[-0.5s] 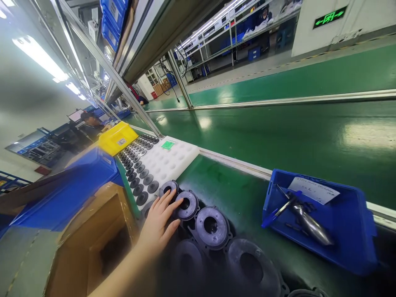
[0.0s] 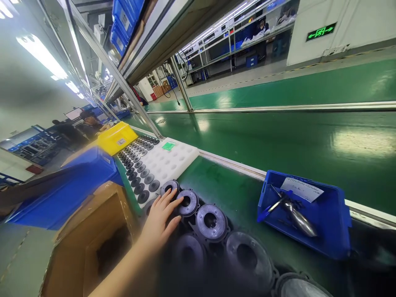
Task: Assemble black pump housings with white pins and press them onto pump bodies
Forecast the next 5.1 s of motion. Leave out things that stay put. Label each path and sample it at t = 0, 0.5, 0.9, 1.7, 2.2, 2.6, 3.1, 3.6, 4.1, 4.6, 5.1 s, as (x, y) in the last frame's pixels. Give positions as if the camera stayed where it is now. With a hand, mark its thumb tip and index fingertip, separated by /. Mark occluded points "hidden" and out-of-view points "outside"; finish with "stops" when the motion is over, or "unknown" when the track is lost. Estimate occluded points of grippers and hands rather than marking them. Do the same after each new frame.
bunch of white sealing rings: hidden hidden outside (102, 289) (145, 239) (153, 242) (154, 241) (155, 241) (158, 241) (161, 240) (162, 239)
white sealing ring: hidden hidden hidden (175, 242) (164, 192) (165, 192) (166, 191) (167, 190) stops
left hand: (178, 215)/(183, 199) outside/(222, 294) outside (112, 246)/(130, 241) (150, 210)/(156, 195) (156, 211)/(164, 198) (158, 213)/(168, 199) (159, 213)/(169, 198) (162, 213)/(171, 197) (165, 212)/(173, 196) (165, 212)/(173, 195)

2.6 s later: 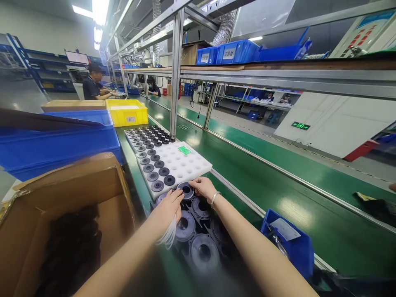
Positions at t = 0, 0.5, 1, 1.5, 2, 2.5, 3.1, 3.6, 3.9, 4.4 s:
bunch of white sealing rings: (168, 232) (168, 231) (168, 232) (171, 232) (173, 232) (173, 232) (177, 226) (166, 262) (172, 254) (173, 254)
white sealing ring: hidden hidden hidden hidden hidden hidden hidden (201, 221) (203, 208) (202, 206)
left hand: (177, 206)/(186, 196) (176, 208)/(188, 198) (177, 208)/(190, 198) (179, 209)/(191, 198) (182, 209)/(191, 198) (182, 209)/(192, 197) (183, 197)/(188, 192) (177, 221)/(184, 202) (191, 222)/(199, 210) (190, 224)/(203, 218)
right hand: (189, 181)/(191, 186) (189, 181)/(190, 184) (188, 180)/(189, 183) (193, 183)/(194, 187) (190, 181)/(191, 183) (193, 185)/(194, 186) (186, 218)/(189, 222) (207, 208)/(210, 216) (209, 203)/(211, 208) (206, 196)/(209, 203)

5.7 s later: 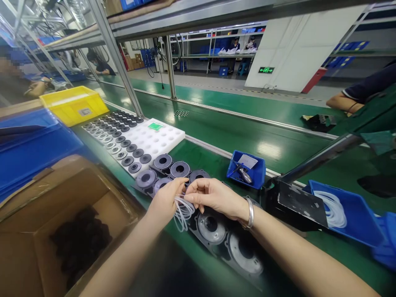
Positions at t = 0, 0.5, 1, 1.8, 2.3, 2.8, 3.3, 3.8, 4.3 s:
bunch of white sealing rings: (183, 212) (187, 218) (168, 220) (177, 224) (185, 226) (204, 240) (197, 238) (193, 239) (198, 242)
white sealing ring: hidden hidden hidden hidden hidden (215, 225) (221, 194) stops
left hand: (183, 186)/(188, 181) (188, 195)/(194, 185) (184, 192)/(194, 181) (191, 198)/(202, 189) (195, 196)/(202, 186) (208, 218)/(220, 205) (212, 211)/(226, 200) (209, 214)/(225, 205) (212, 218)/(227, 207)
right hand: (183, 201)/(188, 202) (189, 206)/(197, 207) (204, 171)/(206, 176) (206, 172)/(208, 177) (210, 174)/(209, 176) (224, 209)/(229, 214) (229, 186)/(229, 189) (227, 182)/(226, 185) (237, 191)/(236, 193)

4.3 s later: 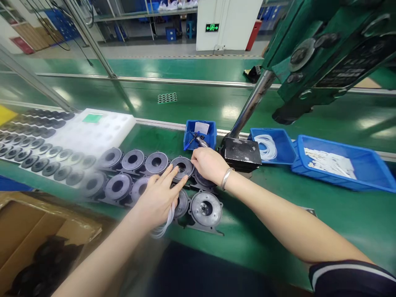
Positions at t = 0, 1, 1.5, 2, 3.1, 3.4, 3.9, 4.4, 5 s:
bunch of white sealing rings: (163, 223) (192, 248) (179, 230) (179, 230) (197, 239) (207, 240) (192, 249) (130, 261) (63, 262)
white sealing ring: hidden (207, 212) (209, 176) (206, 176) (207, 178) (207, 178) (203, 175) stops
white sealing ring: hidden hidden hidden hidden hidden hidden hidden (130, 225) (78, 195)
left hand: (174, 194)/(187, 178) (190, 216)/(203, 195) (196, 202)/(208, 186) (196, 201)/(209, 186) (209, 206)/(215, 186) (215, 206)/(216, 184) (196, 207)/(201, 186) (133, 212)/(152, 206) (49, 226)/(73, 212)
right hand: (193, 160)/(194, 162) (214, 200)/(217, 202) (215, 167)/(215, 168) (217, 167)/(214, 168) (220, 165)/(219, 168) (222, 169)/(221, 171) (229, 175)/(227, 170) (136, 207)/(144, 198) (87, 182)/(94, 185)

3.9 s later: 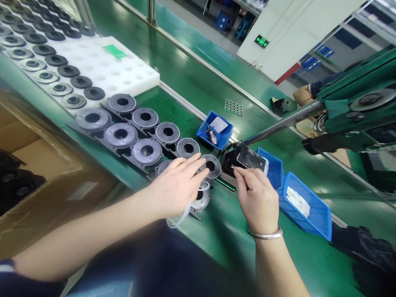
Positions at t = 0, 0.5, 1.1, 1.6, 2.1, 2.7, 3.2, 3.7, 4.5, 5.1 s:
bunch of white sealing rings: (179, 217) (126, 203) (38, 178) (70, 164) (76, 161) (62, 157) (59, 153) (57, 153) (78, 147) (63, 170)
white sealing ring: hidden (151, 170) (89, 121) (93, 116) (93, 115) (94, 114) (96, 115) (98, 114) (94, 112) (94, 112)
white sealing ring: hidden hidden hidden hidden hidden hidden hidden hidden (79, 138) (118, 129)
left hand: (197, 185)/(208, 170) (148, 161)/(162, 165) (34, 133)/(64, 134) (77, 135)/(74, 114) (88, 137)/(94, 120) (80, 135)/(97, 125) (81, 134)/(102, 125) (82, 133)/(104, 125) (84, 115)/(94, 115) (81, 141)/(98, 125)
right hand: (236, 172)/(233, 168) (159, 156)/(162, 154) (95, 111)/(101, 118) (107, 108)/(107, 111) (109, 107)/(108, 111) (105, 109)/(107, 112) (107, 108)/(109, 114) (108, 110)/(117, 113) (52, 126)/(78, 130) (130, 119)/(133, 125)

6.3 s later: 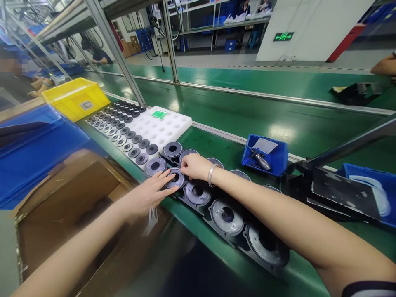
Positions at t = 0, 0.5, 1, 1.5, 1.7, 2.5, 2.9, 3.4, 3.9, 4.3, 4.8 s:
bunch of white sealing rings: (152, 217) (155, 218) (159, 220) (172, 224) (164, 228) (173, 235) (172, 231) (174, 232) (188, 239) (206, 243) (189, 231)
white sealing ring: hidden hidden hidden (184, 203) (193, 197) (198, 192) stops
left hand: (158, 195)/(179, 189) (162, 194)/(179, 188) (163, 195)/(174, 181) (177, 200)/(183, 182) (165, 202)/(172, 183) (177, 210)/(201, 205) (177, 207)/(203, 204) (178, 207)/(202, 204) (192, 214)/(197, 197) (205, 234)/(213, 213) (188, 230)/(199, 211)
right hand: (183, 169)/(182, 173) (186, 171)/(186, 172) (186, 163)/(188, 166) (179, 196)/(185, 201) (197, 185)/(200, 192) (209, 183)/(208, 188) (207, 180)/(207, 182) (212, 187)/(214, 189) (195, 243)/(202, 239) (211, 235)/(220, 241) (238, 213)/(240, 220)

